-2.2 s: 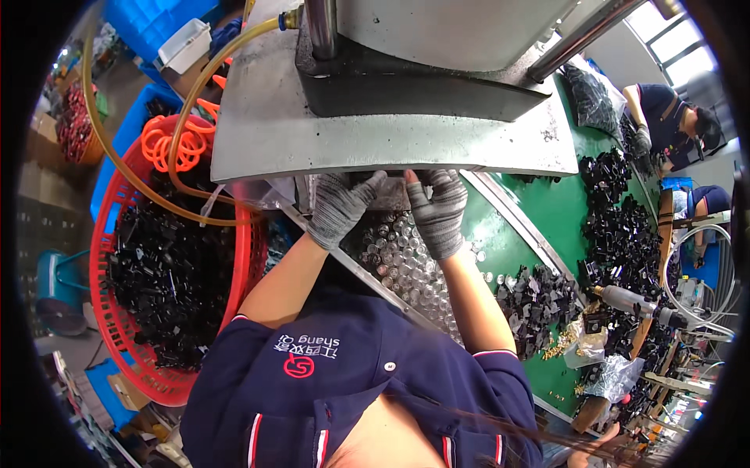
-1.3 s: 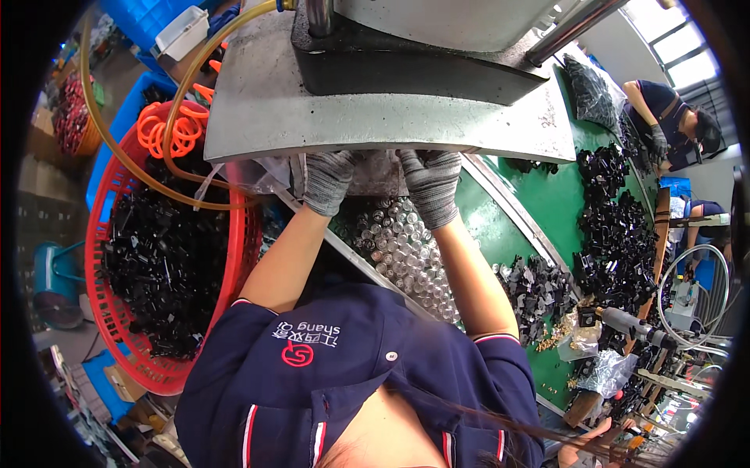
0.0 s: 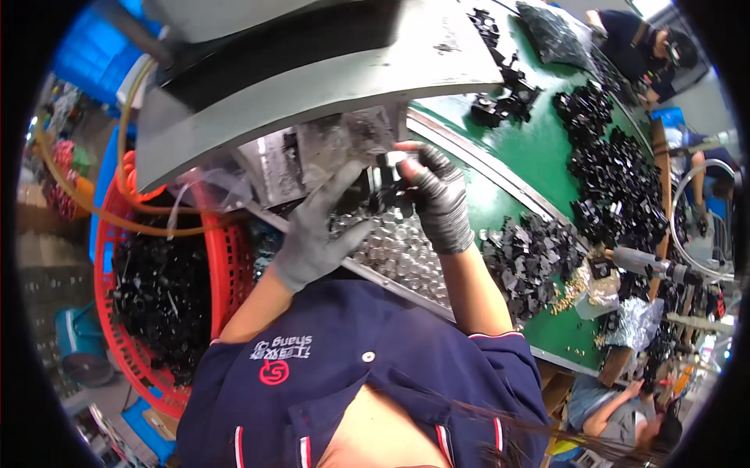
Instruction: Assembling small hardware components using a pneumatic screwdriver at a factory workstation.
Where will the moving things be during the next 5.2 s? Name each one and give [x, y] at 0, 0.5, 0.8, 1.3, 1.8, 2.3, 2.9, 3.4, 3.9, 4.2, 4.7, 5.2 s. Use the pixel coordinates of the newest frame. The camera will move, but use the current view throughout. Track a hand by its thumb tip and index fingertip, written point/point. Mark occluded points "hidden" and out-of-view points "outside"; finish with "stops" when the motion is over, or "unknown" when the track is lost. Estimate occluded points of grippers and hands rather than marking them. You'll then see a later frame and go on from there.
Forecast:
black plastic housing: hidden hidden hidden [182, 270] [276, 260] [314, 226] [334, 214] [341, 211] [335, 209] [345, 207] [332, 201] [321, 195]
left hand: [354, 223]/[350, 173] [179, 271]/[172, 257] [206, 269]/[192, 248] [186, 281]/[173, 259] [248, 278]/[265, 230] [294, 235]/[322, 235] [326, 223]/[341, 227] [336, 250]/[313, 199] [337, 232]/[333, 191] [330, 230]/[336, 195] [326, 215]/[333, 188] [331, 224]/[308, 175]
right hand: [407, 160]/[400, 144] [488, 152]/[485, 143] [377, 194]/[376, 181] [363, 208]/[360, 195] [367, 206]/[366, 197] [373, 206]/[373, 201] [348, 219]/[346, 211] [349, 209]/[353, 189] [420, 191]/[428, 178] [404, 194]/[409, 181] [400, 202]/[414, 191] [407, 209]/[412, 200]

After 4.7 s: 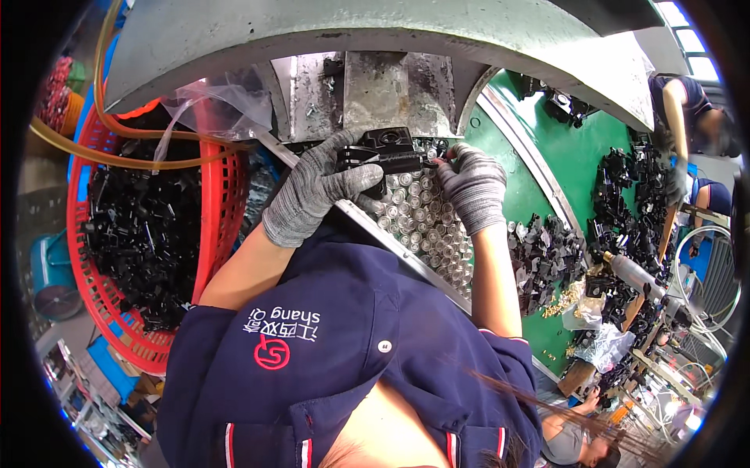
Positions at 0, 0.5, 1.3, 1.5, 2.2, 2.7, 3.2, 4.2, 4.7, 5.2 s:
black plastic housing: [384, 153] [372, 142] [389, 157] [389, 161] [391, 104] hidden hidden [482, 149] [584, 105] hidden
left hand: [378, 170]/[384, 137] [374, 179]/[358, 114] [392, 196]/[379, 125] [399, 199]/[389, 123] [375, 111]/[361, 79] [359, 89]/[340, 54] [352, 85]/[340, 54] [379, 202]/[396, 154] [158, 179]/[152, 163] [200, 202]/[197, 196]
right hand: [437, 167]/[454, 159] [445, 177]/[452, 169] [424, 161]/[422, 148] [424, 162]/[419, 145] [415, 114]/[425, 102] [415, 86]/[421, 78] [416, 82]/[421, 72] [502, 134]/[487, 122] [522, 115]/[531, 105] [388, 166]/[397, 155]

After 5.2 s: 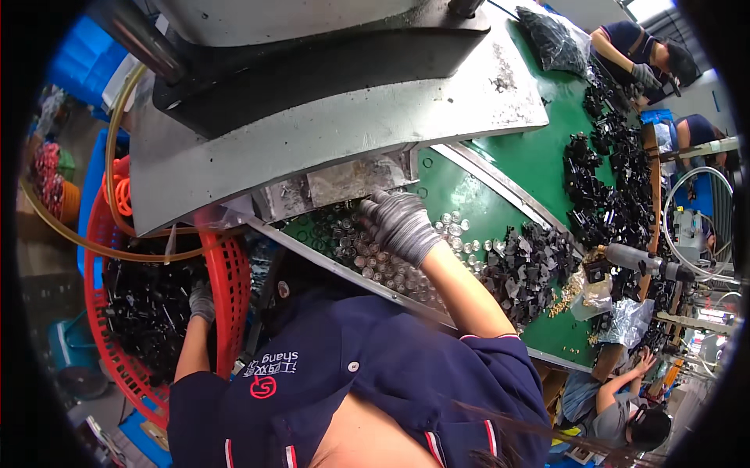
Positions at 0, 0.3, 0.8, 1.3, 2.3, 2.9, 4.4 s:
black plastic housing: hidden hidden hidden [283, 275] [346, 227] [320, 237] [340, 217]
left hand: [202, 289]/[198, 284] [217, 288]/[217, 284] [213, 312]/[213, 294] [285, 276]/[279, 244] [356, 230]/[337, 202] [324, 257]/[316, 219] [350, 238]/[325, 202]
right hand: [360, 224]/[366, 212] [354, 235]/[357, 223] [347, 239]/[348, 226] [385, 216]/[382, 209] [370, 237]/[366, 199] [407, 223]/[407, 210] [391, 212]/[391, 207]

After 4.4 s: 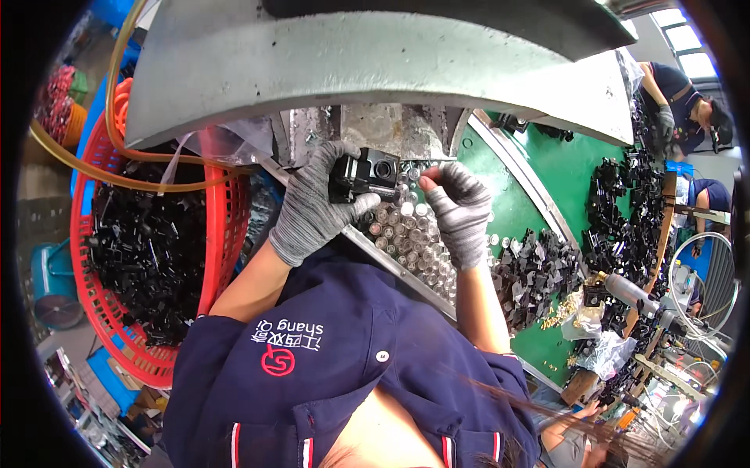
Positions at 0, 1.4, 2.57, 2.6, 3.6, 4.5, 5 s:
black plastic housing: [368, 177] [376, 124] [393, 177] [394, 180] hidden hidden hidden
small round silver cap: [424, 173] [392, 122] [403, 177] [404, 181] hidden hidden hidden
left hand: [373, 202]/[356, 158] [355, 108]/[343, 84] [393, 207]/[380, 143] [394, 210]/[383, 146] [239, 197]/[235, 175] [247, 176]/[250, 159] [218, 153]/[217, 149]
right hand: [421, 185]/[422, 180] [400, 115]/[399, 103] [429, 190]/[429, 150] [430, 193]/[428, 153] [452, 191]/[449, 167] [366, 199]/[363, 186] [388, 186]/[393, 177]

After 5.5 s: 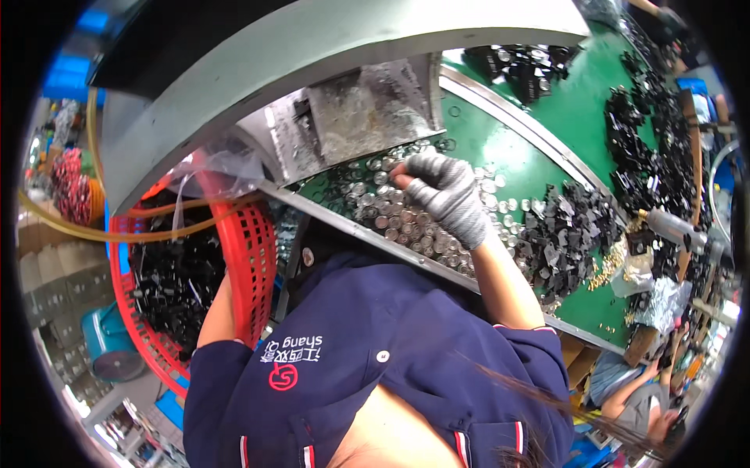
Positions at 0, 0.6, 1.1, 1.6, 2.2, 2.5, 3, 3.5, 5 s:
black plastic housing: hidden hidden [215, 280] [376, 184] [379, 154] [361, 177] [365, 184] [371, 194] [351, 172]
thin black rubber ring: hidden hidden hidden [414, 178] [401, 189] [394, 194] [380, 171] [387, 180] [356, 159]
left hand: [231, 207]/[233, 203] [202, 200]/[208, 195] [217, 293]/[199, 238] [389, 202]/[375, 140] [391, 190]/[358, 119] [374, 213]/[363, 146] [382, 210]/[362, 151] [379, 212]/[374, 163] [356, 200]/[332, 153]
right hand: [402, 177]/[399, 172] [396, 183]/[396, 177] [390, 176]/[390, 172] [417, 175]/[419, 168] [408, 177]/[410, 165] [397, 196]/[398, 186] [389, 175]/[395, 167] [386, 186]/[389, 168] [417, 187]/[409, 171]

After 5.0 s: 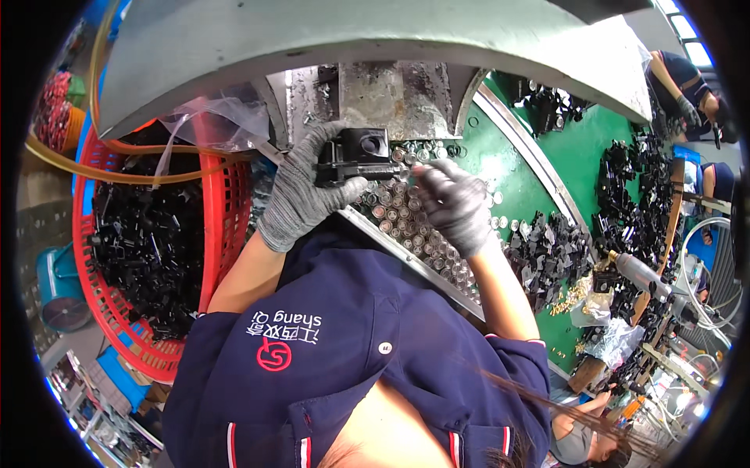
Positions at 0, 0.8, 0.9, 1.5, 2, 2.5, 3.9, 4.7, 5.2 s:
black plastic housing: [361, 156] [371, 117] [373, 107] hidden hidden [378, 125] hidden hidden hidden
small round silver cap: [408, 171] [381, 94] hidden hidden hidden hidden hidden hidden hidden
left hand: [361, 186]/[345, 132] [381, 137]/[358, 87] [377, 115]/[354, 71] [354, 86]/[345, 59] [355, 84]/[345, 58] [398, 157]/[386, 99] [240, 180]/[229, 177] [216, 181]/[220, 184] [136, 219]/[154, 193]
right hand: [421, 186]/[417, 169] [400, 131]/[412, 102] [401, 120]/[413, 96] [403, 85]/[411, 74] [398, 85]/[407, 74] [409, 112]/[410, 94] [382, 179]/[378, 163] [387, 166]/[382, 156] [417, 156]/[411, 145]

